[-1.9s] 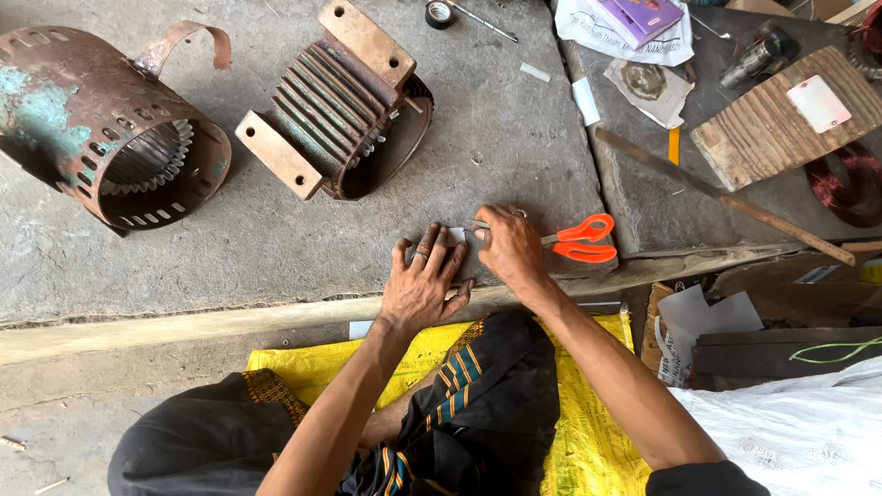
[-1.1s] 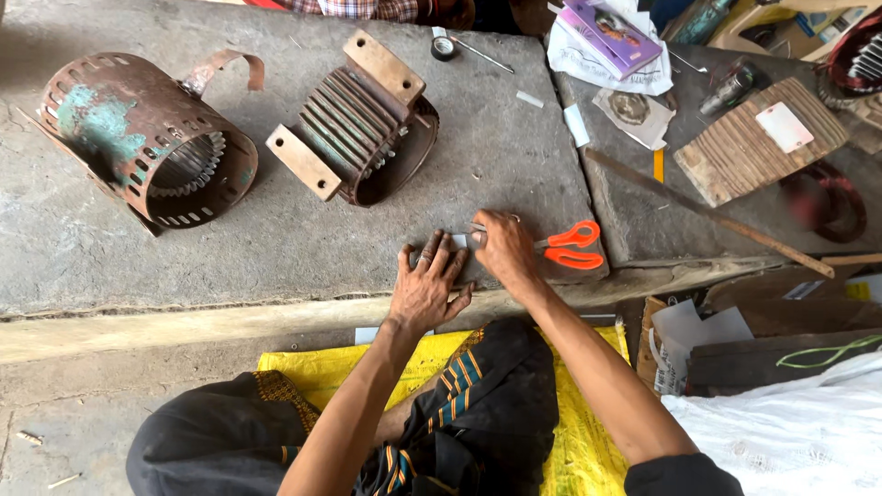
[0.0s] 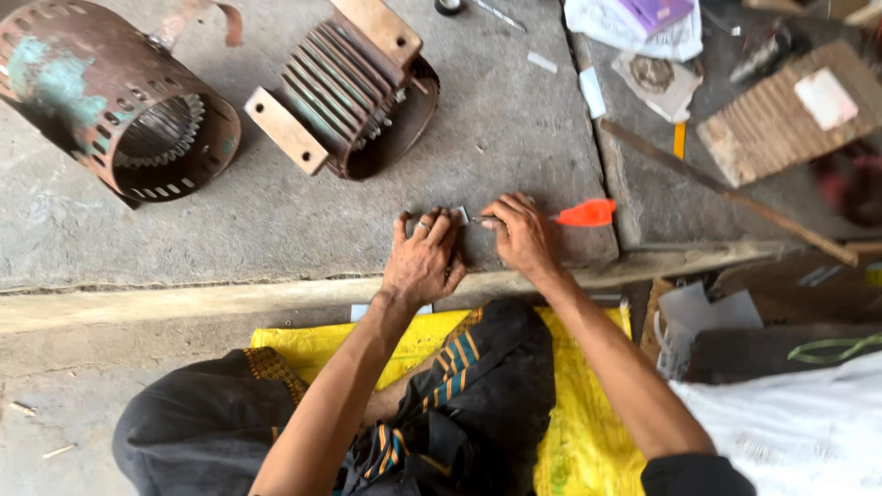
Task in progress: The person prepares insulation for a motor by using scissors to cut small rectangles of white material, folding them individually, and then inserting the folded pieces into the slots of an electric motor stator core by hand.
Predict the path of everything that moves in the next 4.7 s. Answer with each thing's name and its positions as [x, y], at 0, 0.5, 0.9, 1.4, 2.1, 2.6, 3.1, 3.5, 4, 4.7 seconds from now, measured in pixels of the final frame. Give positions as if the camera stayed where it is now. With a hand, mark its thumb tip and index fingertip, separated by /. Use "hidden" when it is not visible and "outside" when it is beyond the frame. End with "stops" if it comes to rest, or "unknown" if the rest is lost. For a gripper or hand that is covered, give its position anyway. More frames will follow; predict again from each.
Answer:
orange-handled scissors: [549, 218] [544, 215] [565, 220] [572, 225] [574, 226] [572, 227] [573, 224] [571, 229] [555, 222] [543, 223]
small white insulation rectangle: [456, 216] [455, 215] [424, 196] stops
small white insulation rectangle: hidden [425, 311] [425, 311] [425, 311] [425, 311] [427, 312] [462, 314] [465, 230] [457, 216] [455, 220]
left hand: [460, 260]/[453, 209] [461, 259]/[451, 213] [420, 245]/[411, 208] [349, 359]/[345, 341] [365, 330]/[357, 319] [414, 324]/[412, 307] [437, 329]/[432, 324] [448, 238]/[444, 213] [465, 258]/[456, 222] [466, 262]/[458, 227]
right hand: [487, 219]/[487, 214] [497, 221]/[488, 220] [505, 210]/[506, 206] [512, 208]/[512, 204] [515, 209]/[515, 203] [515, 211]/[513, 202] [517, 212]/[514, 200] [517, 216]/[514, 204] [493, 226]/[490, 222] [481, 228]/[479, 222]

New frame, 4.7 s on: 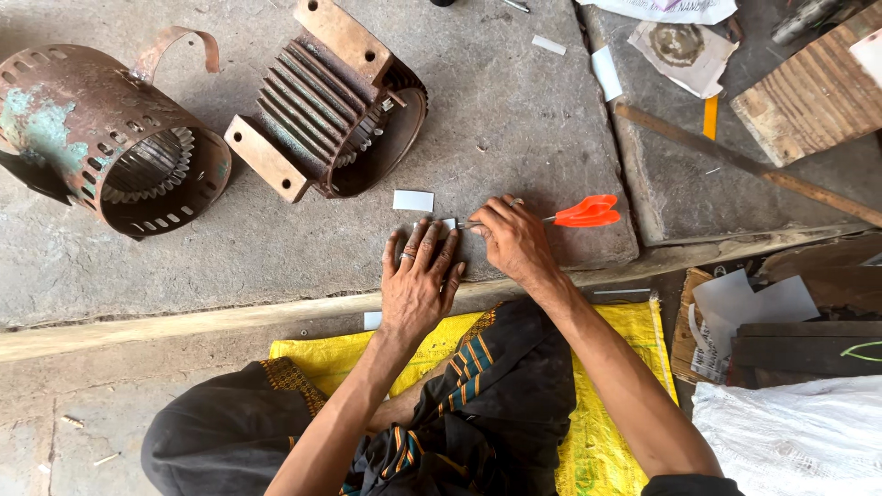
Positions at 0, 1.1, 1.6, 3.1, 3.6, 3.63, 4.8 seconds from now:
orange-handled scissors: [546, 219] [549, 227] [571, 238] [569, 253] [563, 257] [564, 260] [540, 338]
small white insulation rectangle: [444, 225] [447, 224] [456, 224] [455, 239] [444, 249] [444, 249] [474, 324]
left hand: [462, 265]/[453, 228] [467, 270]/[452, 226] [471, 271]/[461, 225] [465, 252]/[450, 211] [452, 263]/[446, 237] [451, 264]/[447, 238] [475, 330]/[470, 318]
right hand: [480, 227]/[477, 221] [483, 228]/[482, 223] [508, 230]/[504, 214] [503, 228]/[505, 221] [496, 248]/[497, 235] [495, 251]/[497, 236] [490, 329]/[486, 311]

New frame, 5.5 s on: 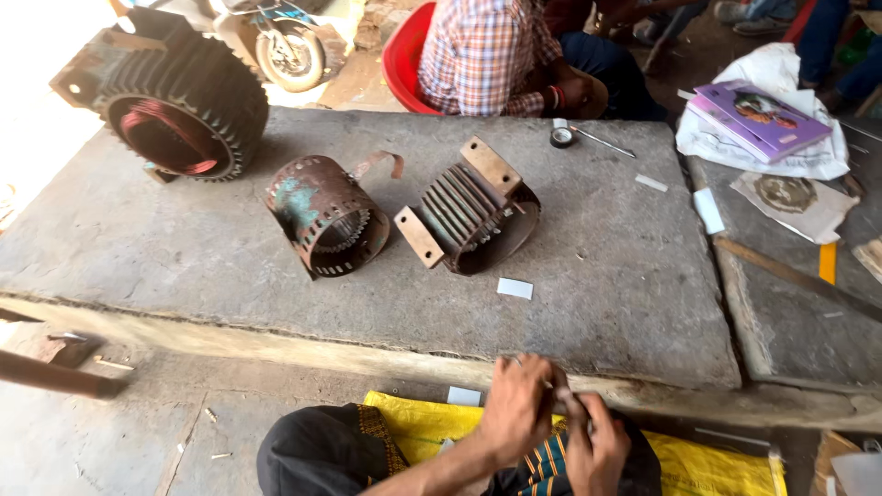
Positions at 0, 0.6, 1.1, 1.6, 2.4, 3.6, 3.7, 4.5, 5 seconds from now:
orange-handled scissors: [627, 383] [639, 368] [611, 321] [606, 319] [607, 318] [602, 319] [603, 316] [602, 326] [600, 322]
small white insulation rectangle: [535, 347] [533, 320] [535, 321] [537, 323] [537, 321] [516, 310] stops
left hand: [551, 386]/[553, 380] [538, 316]/[515, 280] [539, 313]/[514, 272] [538, 317]/[515, 276] [543, 316]/[519, 276] [533, 353]/[527, 319] [539, 354]/[531, 315] stops
right hand: [568, 399]/[566, 394] [577, 339]/[578, 331] [549, 322]/[555, 311] [550, 325]/[555, 313] [563, 320]/[553, 314] [554, 319]/[554, 307] [556, 319]/[556, 307] [553, 305]/[555, 296] [552, 307]/[553, 301]

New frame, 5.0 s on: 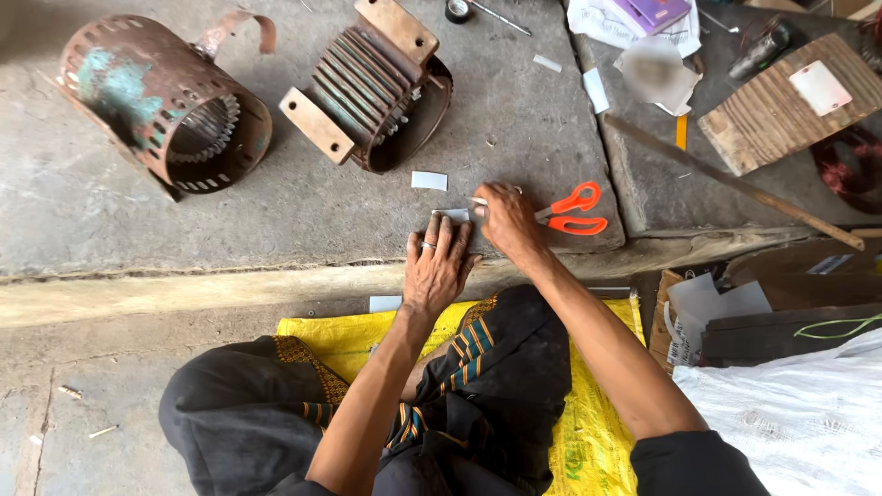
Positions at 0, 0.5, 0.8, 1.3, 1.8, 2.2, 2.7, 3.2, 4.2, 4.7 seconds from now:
orange-handled scissors: [540, 214] [542, 214] [540, 222] [562, 210] [585, 184] [585, 184] [585, 184] [585, 184] [585, 184] [589, 166]
small white insulation rectangle: [452, 215] [453, 214] [455, 219] [455, 220] [470, 207] [497, 242] [503, 251] [515, 258] [470, 242] [478, 222]
left hand: [479, 258]/[466, 223] [477, 257]/[455, 217] [478, 263]/[456, 222] [473, 251]/[458, 224] [467, 220]/[459, 204] [502, 247]/[503, 248] [504, 269]/[475, 221] [495, 262]/[506, 250] [460, 231]/[457, 229] [473, 199]/[470, 176]
right hand: [481, 211]/[482, 205] [481, 205]/[481, 197] [486, 222]/[481, 213] [497, 196]/[496, 186] [537, 237]/[538, 221] [517, 262]/[514, 251] [527, 256]/[530, 252] [522, 261]/[529, 254] [491, 261]/[492, 259] [515, 189]/[522, 168]

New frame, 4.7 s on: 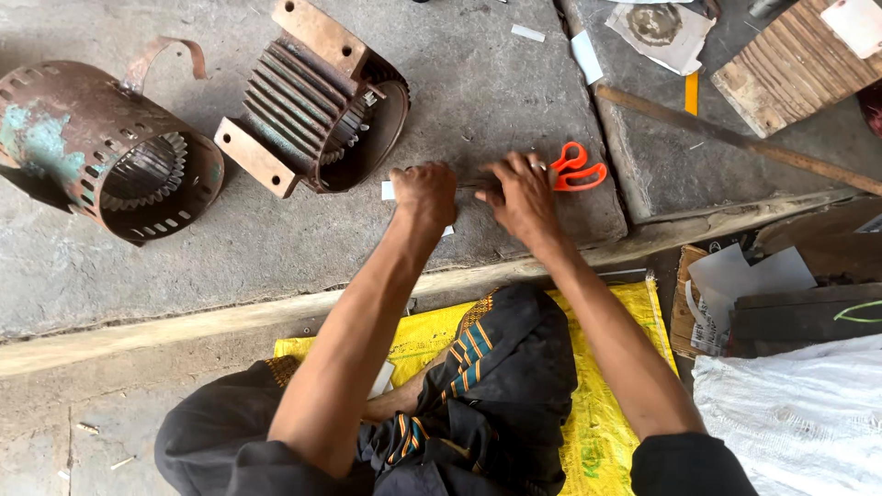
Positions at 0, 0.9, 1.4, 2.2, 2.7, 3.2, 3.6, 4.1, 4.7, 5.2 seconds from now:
orange-handled scissors: [542, 176] [509, 220] [509, 220] [506, 221] [507, 221] [516, 210] [513, 212] [513, 209] [512, 204] [515, 214]
small white insulation rectangle: [448, 230] [445, 233] [448, 231] [451, 234] [449, 236] [426, 232] stops
left hand: [440, 205]/[434, 180] [438, 227]/[427, 189] [438, 225]/[425, 183] [438, 217]/[427, 182] [443, 212]/[428, 178] [443, 252]/[437, 234] [462, 276]/[442, 240] stops
right hand: [481, 193]/[487, 168] [456, 236]/[464, 224] [470, 230]/[455, 224] [474, 230]/[454, 226] [474, 231]/[454, 226] [467, 231]/[458, 226] [464, 231]/[460, 221] [461, 229]/[458, 219] [457, 220]/[455, 215] [460, 211]/[453, 208]

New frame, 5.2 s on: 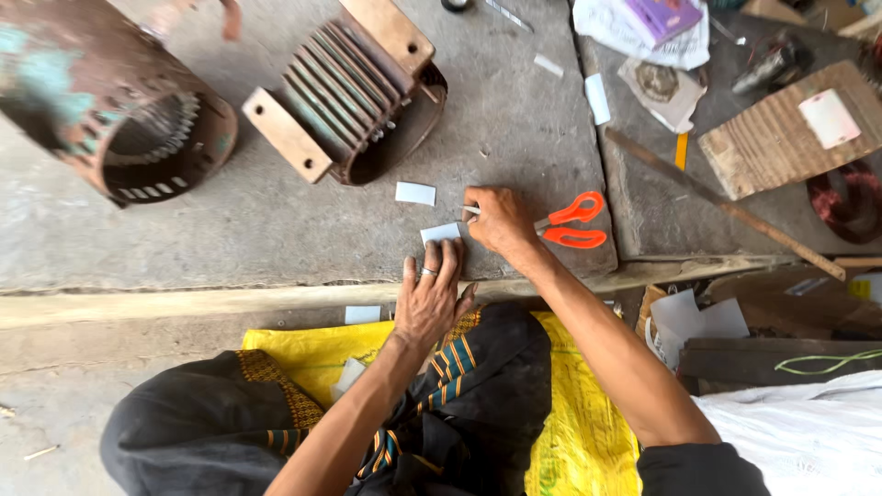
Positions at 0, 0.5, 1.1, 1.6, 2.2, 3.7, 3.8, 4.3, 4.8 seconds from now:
orange-handled scissors: [539, 225] [540, 225] [556, 204] [587, 208] stops
small white insulation rectangle: [440, 233] [440, 235] [456, 243] [471, 285] [475, 324] [482, 379] [482, 378] [483, 374] [486, 366]
left hand: [474, 286]/[455, 240] [473, 296]/[453, 248] [455, 265]/[446, 236] [458, 303]/[440, 237] [469, 346]/[461, 311] [469, 380]/[466, 368] [467, 382]/[466, 366] [471, 378]/[469, 369] [478, 380]/[473, 368]
right hand: [475, 215]/[469, 211] [471, 217]/[468, 211] [495, 191]/[488, 183] [474, 305]/[471, 268] [479, 342]/[480, 335] [502, 385]/[506, 367] [506, 384]/[508, 369] [502, 380]/[508, 365] [504, 379]/[511, 362]

